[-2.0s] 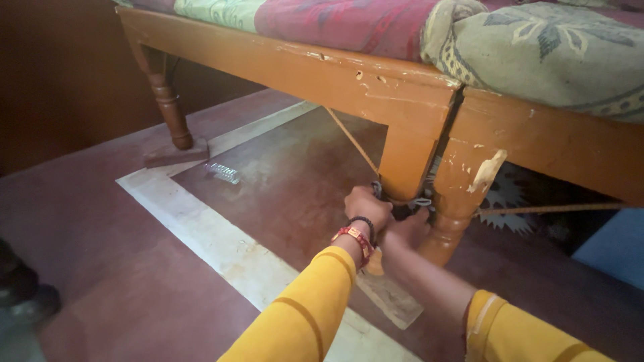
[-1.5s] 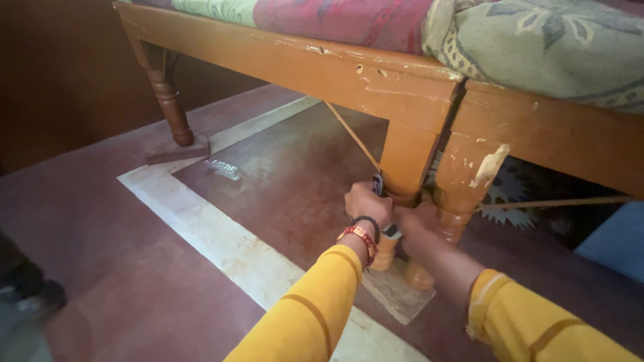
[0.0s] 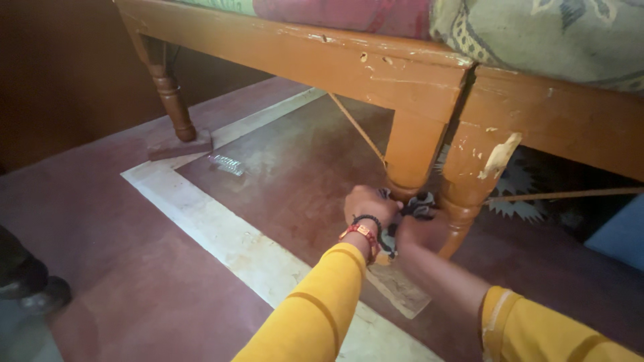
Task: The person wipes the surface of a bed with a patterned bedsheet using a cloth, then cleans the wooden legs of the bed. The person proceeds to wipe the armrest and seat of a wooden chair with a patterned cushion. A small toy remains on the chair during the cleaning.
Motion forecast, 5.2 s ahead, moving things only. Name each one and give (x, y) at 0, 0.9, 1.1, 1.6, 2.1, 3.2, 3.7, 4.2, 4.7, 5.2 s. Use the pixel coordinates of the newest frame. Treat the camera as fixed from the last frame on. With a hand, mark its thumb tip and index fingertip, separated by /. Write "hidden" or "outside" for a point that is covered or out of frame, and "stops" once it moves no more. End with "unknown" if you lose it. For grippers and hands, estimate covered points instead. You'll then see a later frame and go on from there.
black and grey striped cloth: (404, 210) (383, 225) (395, 217) (387, 244) (387, 255) (396, 210) (402, 194) (405, 171) (399, 189) (367, 118)
left hand: (403, 205)/(382, 200) (369, 194)/(354, 204) (377, 212)/(368, 212) (390, 231)/(373, 221) (377, 227)/(374, 217) (393, 208)/(383, 199) (394, 187)/(381, 184) (391, 160)/(383, 157) (381, 171)/(368, 165) (343, 120)/(345, 112)
right hand: (411, 216)/(424, 213) (396, 225)/(416, 221) (384, 224)/(410, 213) (402, 221)/(414, 230) (392, 230)/(403, 234) (396, 216)/(404, 223) (397, 197)/(403, 200) (413, 179)/(431, 174) (390, 200)/(406, 191) (375, 145)/(380, 118)

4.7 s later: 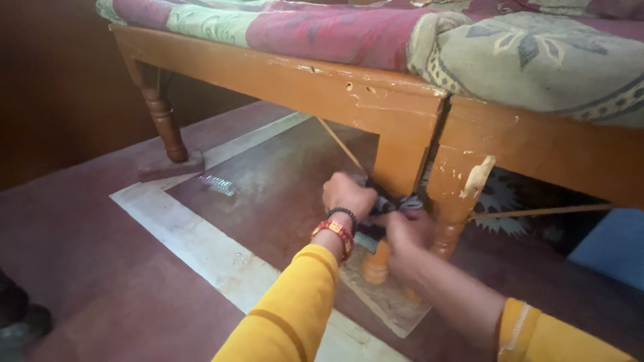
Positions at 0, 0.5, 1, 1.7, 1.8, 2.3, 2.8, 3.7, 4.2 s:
black and grey striped cloth: (386, 208) (354, 142) (346, 137) (339, 170) (340, 177) (292, 177) (180, 152) outside outside
left hand: (369, 191)/(357, 186) (332, 144)/(333, 136) (336, 152)/(329, 147) (335, 174)/(332, 180) (341, 181)/(336, 183) (292, 171)/(282, 171) (162, 150)/(153, 141) outside outside
right hand: (379, 219)/(394, 210) (361, 167)/(366, 142) (358, 163)/(346, 136) (346, 182)/(346, 180) (347, 195)/(348, 190) (301, 181)/(298, 161) (195, 152)/(185, 132) outside/(11, 167) (62, 143)/(67, 136)

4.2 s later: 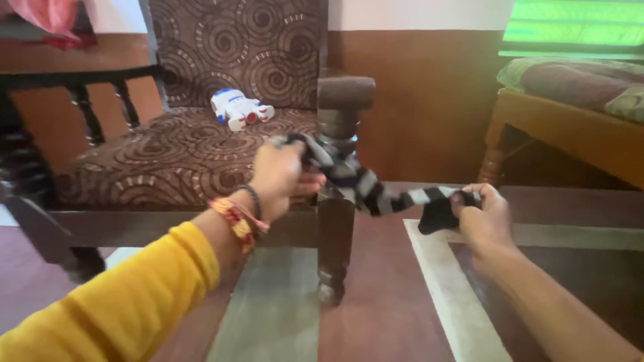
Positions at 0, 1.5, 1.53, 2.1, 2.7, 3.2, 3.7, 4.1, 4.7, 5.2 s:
black and grey striped cloth: (377, 195) (341, 167) (341, 171) (343, 173) (345, 168) (322, 94) (335, 120) (343, 147) (344, 153) (342, 129)
left hand: (302, 142)/(311, 152) (318, 138)/(322, 145) (319, 141)/(322, 148) (338, 183)/(318, 134) (333, 169)/(320, 158) (313, 101)/(315, 86) (351, 138)/(305, 91) (336, 148)/(319, 143) (329, 157)/(317, 144) (325, 129)/(318, 115)
right hand: (454, 197)/(459, 192) (370, 140)/(363, 144) (370, 143)/(363, 146) (363, 156)/(348, 152) (358, 174)/(360, 158) (360, 110)/(368, 88) (355, 124)/(360, 117) (349, 142)/(359, 140) (341, 157)/(356, 150) (344, 142)/(360, 119)

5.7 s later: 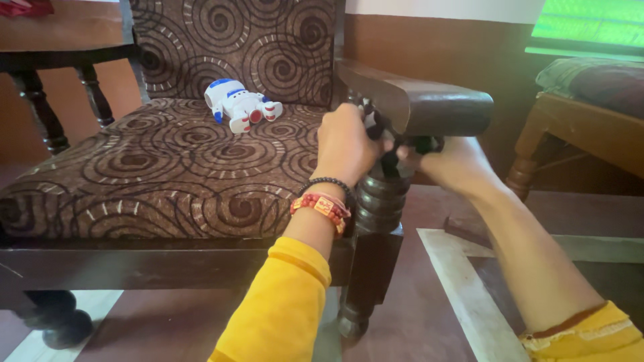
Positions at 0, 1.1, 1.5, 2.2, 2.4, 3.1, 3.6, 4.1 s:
black and grey striped cloth: (392, 147) (388, 172) (394, 145) (386, 136) (386, 138) (393, 147) (380, 108) (383, 135)
left hand: (387, 141)/(369, 127) (382, 166)/(356, 157) (385, 130)/(370, 117) (412, 147)/(367, 131) (412, 147)/(380, 152) (409, 162)/(369, 159) (380, 131)/(375, 103) (393, 143)/(363, 146)
right hand: (401, 156)/(408, 128) (400, 170)/(420, 159) (426, 145)/(440, 129) (421, 142)/(407, 142) (427, 135)/(410, 143) (417, 143)/(428, 137) (425, 141)/(429, 125) (415, 141)/(413, 131)

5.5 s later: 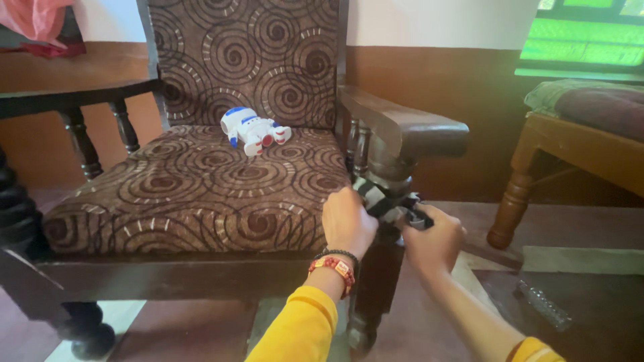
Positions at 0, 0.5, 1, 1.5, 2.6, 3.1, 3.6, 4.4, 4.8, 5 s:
black and grey striped cloth: (387, 204) (387, 228) (390, 219) (395, 209) (384, 152) (387, 161) (381, 198) (388, 211) (392, 164) (394, 157)
left hand: (364, 208)/(358, 203) (367, 221)/(365, 217) (388, 221)/(372, 205) (391, 208)/(362, 206) (391, 158)/(379, 148) (393, 167)/(373, 169) (379, 214)/(373, 204) (384, 214)/(373, 215) (394, 172)/(381, 166) (392, 160)/(383, 155)
right hand: (399, 214)/(416, 201) (387, 248)/(393, 229) (402, 232)/(410, 211) (416, 200)/(421, 201) (399, 161)/(414, 155) (404, 167)/(418, 170) (399, 214)/(408, 218) (401, 222)/(409, 216) (412, 179)/(420, 167) (421, 163)/(429, 150)

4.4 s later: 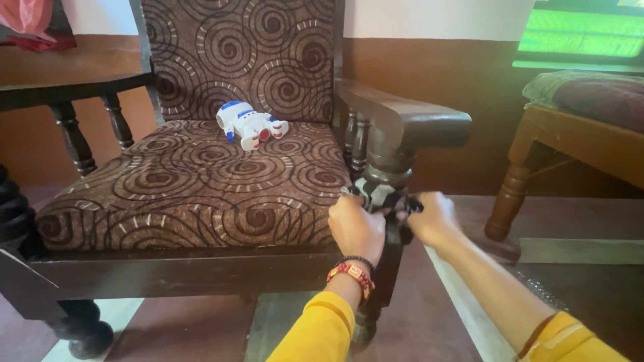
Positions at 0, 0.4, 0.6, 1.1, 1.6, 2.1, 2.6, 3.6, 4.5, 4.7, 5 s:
black and grey striped cloth: (386, 203) (390, 156) (392, 149) (376, 140) (384, 156) (386, 163) (389, 165) (389, 150) (396, 185) (398, 185) (404, 165)
left hand: (382, 207)/(371, 207) (392, 164)/(379, 158) (390, 152)/(381, 146) (389, 142)/(363, 135) (385, 154)/(371, 156) (385, 164)/(377, 155) (386, 167)/(367, 164) (401, 149)/(369, 155) (389, 193)/(362, 181) (387, 189)/(368, 176) (390, 163)/(369, 154)
right hand: (399, 215)/(407, 208) (410, 171)/(419, 159) (420, 154)/(427, 141) (397, 152)/(393, 146) (394, 157)/(391, 157) (392, 171)/(397, 160) (394, 176)/(413, 163) (407, 155)/(404, 148) (403, 195)/(422, 180) (411, 191)/(425, 172) (415, 168)/(433, 151)

